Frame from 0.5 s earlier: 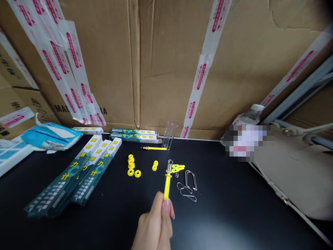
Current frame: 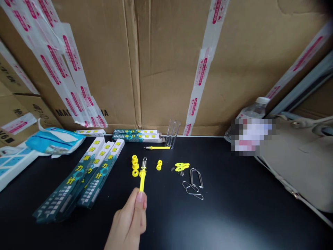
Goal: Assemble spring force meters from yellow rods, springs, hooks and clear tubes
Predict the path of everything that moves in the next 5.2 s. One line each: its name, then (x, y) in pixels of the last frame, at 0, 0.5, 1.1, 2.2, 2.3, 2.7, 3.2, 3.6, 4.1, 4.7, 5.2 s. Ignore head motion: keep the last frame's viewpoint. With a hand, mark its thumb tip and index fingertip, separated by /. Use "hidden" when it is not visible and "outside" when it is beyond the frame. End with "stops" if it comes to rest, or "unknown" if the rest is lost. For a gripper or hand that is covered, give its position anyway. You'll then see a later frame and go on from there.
yellow rod with spring: (143, 181) (143, 176) (164, 178) (152, 164) (150, 162) (150, 162) (151, 163) (150, 169) (152, 164) (154, 162) (155, 163)
left hand: (146, 188)/(145, 213) (145, 184)/(145, 206) (161, 191)/(160, 201) (154, 169)/(147, 184) (153, 167)/(146, 183) (154, 168)/(146, 181) (153, 167)/(152, 181) (154, 170)/(158, 176) (155, 170)/(158, 176) (155, 170)/(156, 181) (155, 170)/(155, 184)

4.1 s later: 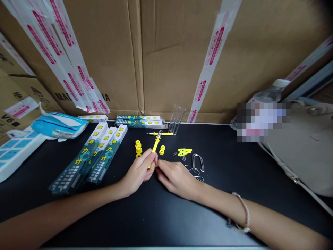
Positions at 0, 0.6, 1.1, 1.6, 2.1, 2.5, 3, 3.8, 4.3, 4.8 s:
yellow rod with spring: (155, 148) (157, 146) (157, 147) (158, 148) (158, 148) (159, 148) (159, 150) (136, 143) (127, 142) (127, 141)
left hand: (157, 154)/(161, 160) (158, 153)/(159, 164) (158, 154)/(157, 166) (158, 154)/(155, 167) (159, 153)/(155, 166) (159, 153)/(156, 166) (161, 155)/(152, 166) (141, 147)/(145, 155) (134, 145)/(136, 154) (133, 145)/(136, 154)
right hand: (159, 171)/(156, 175) (158, 171)/(156, 174) (159, 171)/(156, 174) (159, 171)/(155, 173) (158, 171)/(155, 173) (159, 171)/(155, 172) (159, 171)/(156, 173) (162, 171)/(154, 171) (160, 166)/(153, 161) (159, 151)/(144, 140)

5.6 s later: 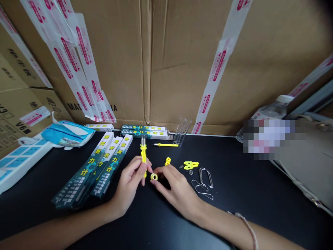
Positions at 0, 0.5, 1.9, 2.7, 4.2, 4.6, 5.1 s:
yellow rod with spring: (144, 158) (147, 169) (152, 172) (156, 176) (153, 172) (153, 175) (150, 177)
yellow ring cap: (154, 178) (163, 182) (165, 182) (164, 183) hidden (158, 176) (154, 176)
left hand: (148, 162)/(152, 172) (160, 176)/(163, 179) (161, 177)/(165, 172) (168, 190)/(168, 181) (163, 174)/(162, 177) (165, 183)/(163, 173) (163, 181)/(159, 177)
right hand: (154, 180)/(153, 176) (162, 186)/(158, 181) (163, 183)/(164, 184) (164, 182)/(165, 178) (166, 184)/(164, 180) (170, 179)/(167, 175) (193, 157)/(189, 157)

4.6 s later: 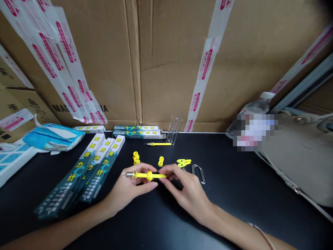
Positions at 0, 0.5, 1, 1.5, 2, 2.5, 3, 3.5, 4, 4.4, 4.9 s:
yellow rod with spring: (145, 176) (142, 178) (147, 175) (145, 173) (143, 170) stops
yellow ring cap: (150, 176) (146, 177) (142, 176) (137, 175) (137, 168) (141, 170) (137, 167) (137, 166) (136, 166) (137, 167) (145, 171)
metal S-shaped hook: (199, 190) (199, 190) (199, 190) (199, 190) (199, 190) (199, 190) (199, 190) (199, 190) (197, 184) (176, 186) (162, 177)
left hand: (157, 183)/(155, 173) (155, 182)/(151, 177) (154, 178)/(156, 172) (154, 177)/(154, 171) (153, 168)/(152, 171) (155, 171)/(155, 172) (150, 164)/(152, 169) (156, 173)/(150, 170) (155, 171)/(149, 170) (155, 171)/(150, 170) (156, 174)/(155, 174)
right hand: (162, 179)/(159, 175) (185, 155)/(181, 155) (189, 155)/(184, 156) (195, 154)/(186, 155) (197, 158)/(188, 158) (199, 157)/(191, 158) (195, 159)/(187, 159) (195, 160)/(187, 162) (199, 189)/(195, 191) (182, 190)/(179, 193) (163, 181)/(165, 185)

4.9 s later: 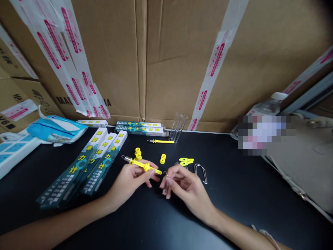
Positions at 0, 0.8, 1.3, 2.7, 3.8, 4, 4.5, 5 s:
yellow rod with spring: (144, 166) (144, 163) (145, 163) (157, 166) (156, 168) (156, 168) (156, 169) (158, 172)
yellow ring cap: (147, 167) (146, 164) (147, 164) (157, 169) (156, 167) (156, 166) (156, 168) (158, 172)
metal S-shaped hook: (166, 174) (166, 177) (162, 176) (158, 186) (158, 185) (159, 185) (158, 185) (157, 188)
left hand: (158, 170)/(157, 171) (158, 168)/(154, 171) (157, 166)/(153, 171) (160, 175)/(155, 183) (164, 173)/(154, 178) (165, 174)/(154, 178) (166, 174)/(153, 179) (166, 178)/(156, 184)
right hand: (166, 178)/(167, 183) (166, 170)/(163, 169) (167, 175)/(162, 172) (162, 187)/(161, 188) (161, 189)/(163, 192) (162, 189)/(164, 194) (162, 189)/(165, 195) (160, 191)/(164, 198)

